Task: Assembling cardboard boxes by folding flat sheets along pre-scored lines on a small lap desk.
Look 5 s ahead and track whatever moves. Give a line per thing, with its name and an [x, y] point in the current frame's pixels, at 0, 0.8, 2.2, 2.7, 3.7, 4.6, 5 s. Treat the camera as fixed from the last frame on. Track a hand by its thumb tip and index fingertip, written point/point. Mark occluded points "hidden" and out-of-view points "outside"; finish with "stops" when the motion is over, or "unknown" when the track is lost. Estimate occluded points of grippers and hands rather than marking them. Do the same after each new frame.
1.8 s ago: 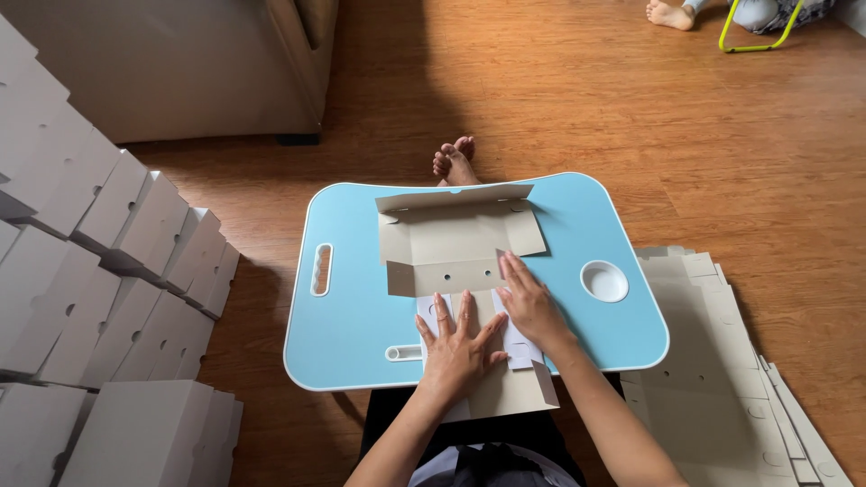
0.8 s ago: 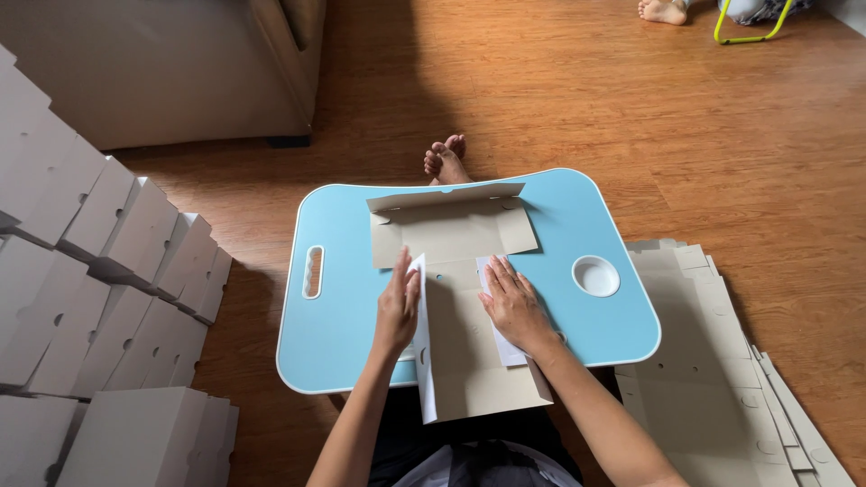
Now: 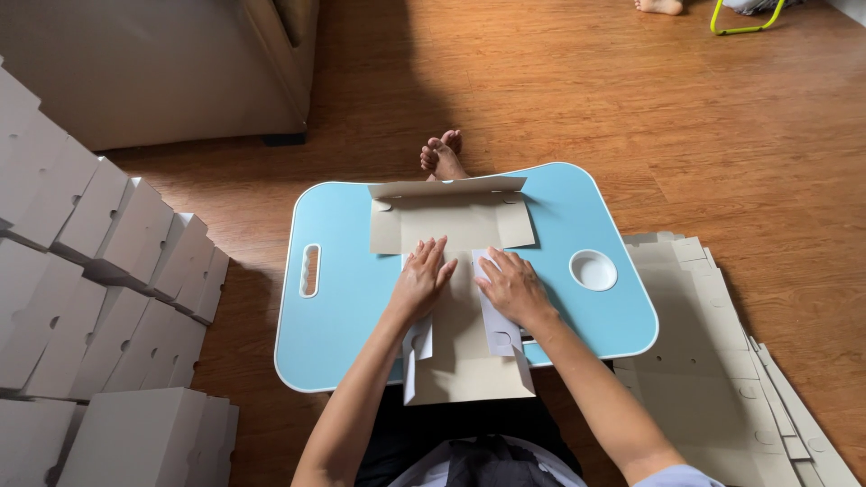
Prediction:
white and beige cardboard box blank: [457, 281] [469, 294] stops
left hand: [456, 262]/[445, 239] [484, 306]/[472, 272] [437, 248]/[442, 238] [424, 242]/[431, 231] [424, 239]/[433, 231] [438, 238]/[428, 213] [443, 235]/[426, 212]
right hand: [476, 279]/[480, 259] [504, 224]/[501, 207] [495, 224]/[494, 208] [513, 221]/[516, 203] [487, 229]/[484, 226] [466, 224]/[477, 196] [463, 223]/[477, 201]

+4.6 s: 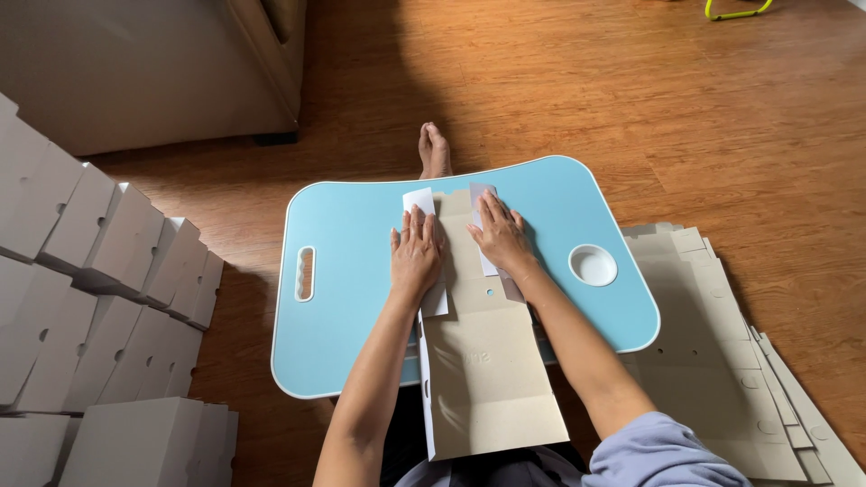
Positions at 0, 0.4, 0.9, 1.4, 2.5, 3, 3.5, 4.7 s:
white and beige cardboard box blank: [474, 303] [472, 302] [473, 301] [473, 297] [482, 292] [484, 292] [479, 291] [479, 278]
left hand: [439, 242]/[429, 216] [444, 239]/[426, 215] [419, 266]/[403, 233] [458, 435]/[426, 404] [454, 430]/[457, 421] [451, 424]/[466, 403] [447, 410]/[457, 386] [467, 379]/[468, 367]
right hand: [467, 226]/[479, 197] [465, 226]/[478, 203] [473, 228]/[484, 207] [528, 201]/[528, 183] [558, 421]/[551, 400] [559, 389]/[552, 368] [565, 366]/[564, 360] [492, 431]/[499, 381]

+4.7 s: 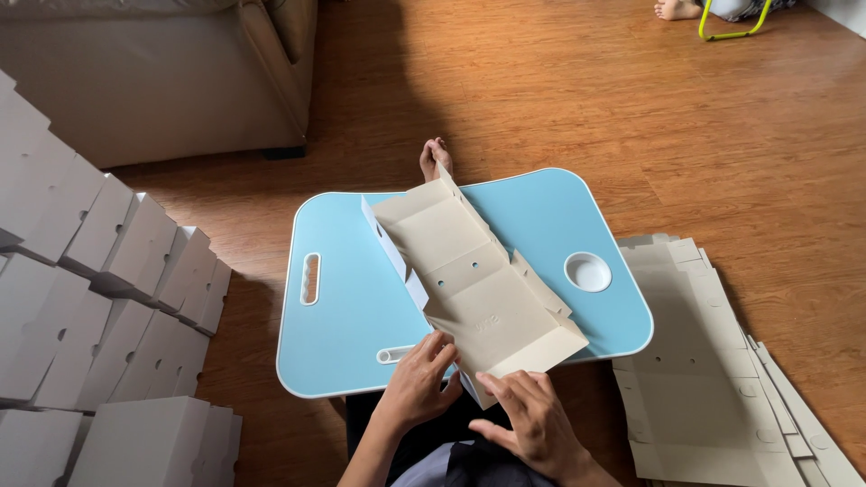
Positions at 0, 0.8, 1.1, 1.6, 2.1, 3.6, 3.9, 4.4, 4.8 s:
white and beige cardboard box blank: [464, 280] [465, 280] [467, 280] [466, 279] [460, 279] [440, 277] stops
left hand: [452, 377]/[453, 364] [428, 375]/[429, 364] [432, 382]/[437, 373] [451, 389]/[452, 349] [440, 381]/[436, 345] [496, 365]/[496, 334] [497, 364]/[493, 331] stops
right hand: [475, 426]/[480, 376] [493, 410]/[480, 383] [489, 398]/[483, 364] [470, 368]/[462, 335] [565, 341]/[573, 312] [499, 342]/[501, 315] [498, 347]/[499, 315] stops

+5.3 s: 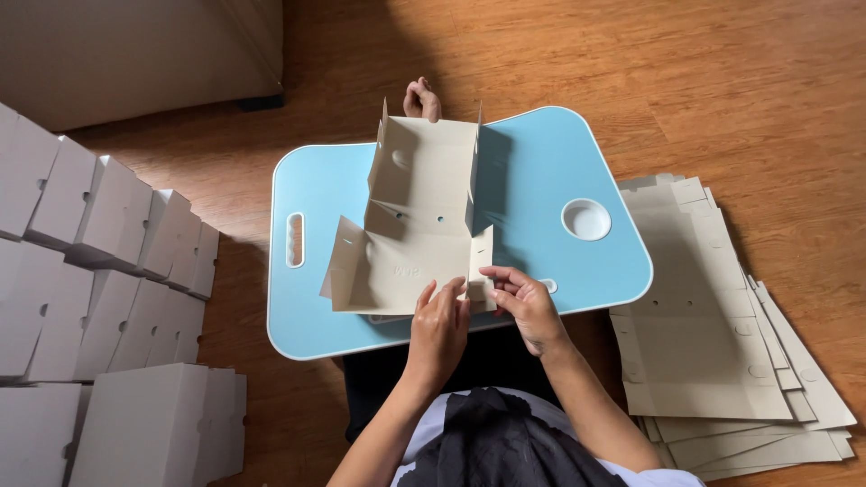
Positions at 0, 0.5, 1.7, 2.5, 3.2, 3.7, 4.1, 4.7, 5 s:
white and beige cardboard box blank: [419, 223] [419, 222] [424, 227] [463, 224] [474, 218] [472, 218] [468, 224] [462, 228] [455, 227]
left hand: [465, 301]/[463, 278] [465, 300]/[466, 290] [476, 319]/[485, 291] [435, 305]/[438, 292] [462, 295]/[453, 274] [465, 296]/[454, 276] [457, 302]/[444, 276] [434, 304]/[433, 293] [403, 276]/[405, 260]
right hand: [488, 294]/[481, 267] [478, 291]/[475, 266] [490, 298]/[494, 273] [441, 345]/[435, 309] [492, 308]/[491, 272] [482, 315]/[480, 284] [466, 326]/[453, 295] [467, 324]/[455, 299] [561, 245]/[563, 224]

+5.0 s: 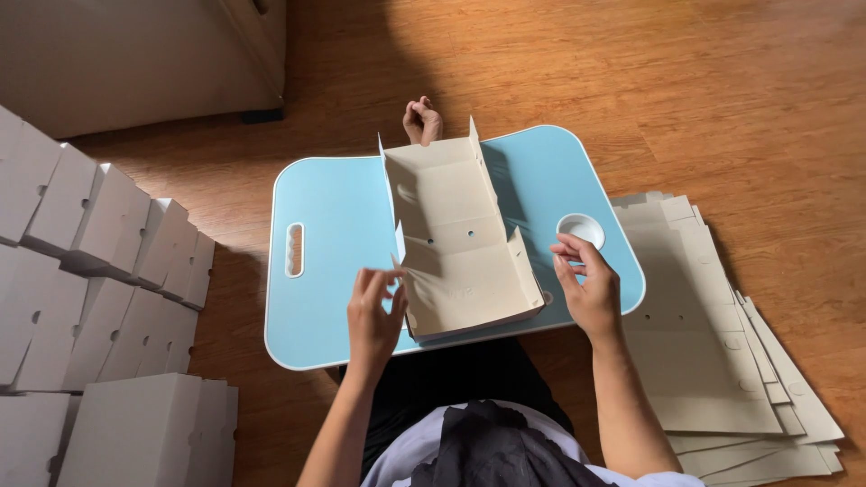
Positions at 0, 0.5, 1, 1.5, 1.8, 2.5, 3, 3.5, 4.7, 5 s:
left hand: [402, 287]/[404, 272] [500, 211]/[485, 212] [476, 234]/[481, 221] [478, 259]/[483, 250] [484, 253]/[483, 248] [484, 256]/[485, 248] [484, 263]/[488, 255] [491, 256]/[486, 255] [487, 259]/[487, 250] [498, 260]/[498, 252]
right hand: [557, 259]/[559, 238] [508, 247]/[517, 252] [507, 244]/[501, 248] [507, 243]/[508, 252] [506, 244]/[506, 255] [498, 248]/[500, 257] [498, 249]/[500, 255] [494, 247]/[496, 256] [500, 243]/[501, 260] [501, 242]/[500, 247]

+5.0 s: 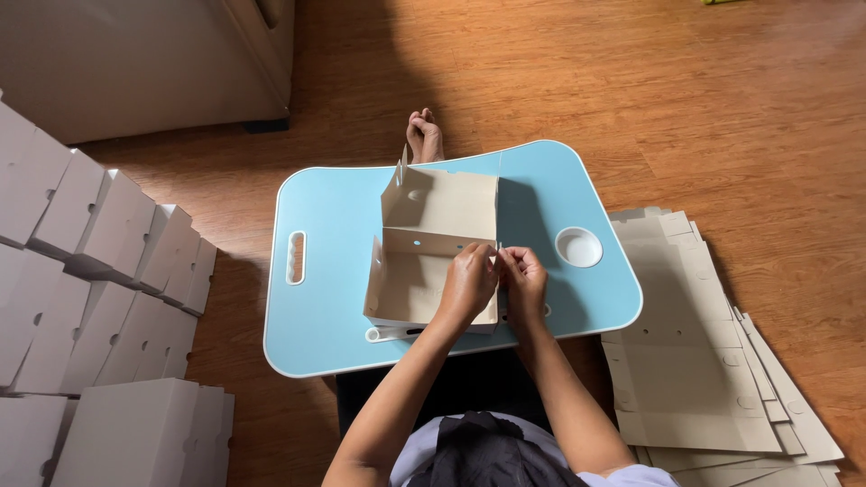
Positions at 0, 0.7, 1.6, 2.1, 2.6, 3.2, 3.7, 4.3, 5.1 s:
white and beige cardboard box blank: [438, 242] [471, 255] [481, 256] [488, 261] [485, 259] [482, 266] [473, 258] [469, 261] [434, 286]
left hand: [496, 266]/[496, 258] [376, 267]/[376, 241] [418, 282]/[408, 271] [430, 284]/[421, 272] [427, 287]/[417, 276] [435, 285]/[424, 288] [373, 202]/[366, 206] [421, 219]/[398, 188] [513, 283]/[501, 243]
right hand: [499, 249]/[498, 254] [542, 243]/[544, 230] [444, 280]/[433, 268] [455, 292]/[442, 272] [450, 300]/[440, 278] [434, 316]/[424, 299] [566, 165]/[560, 156] [495, 192]/[493, 174] [496, 296]/[518, 243]

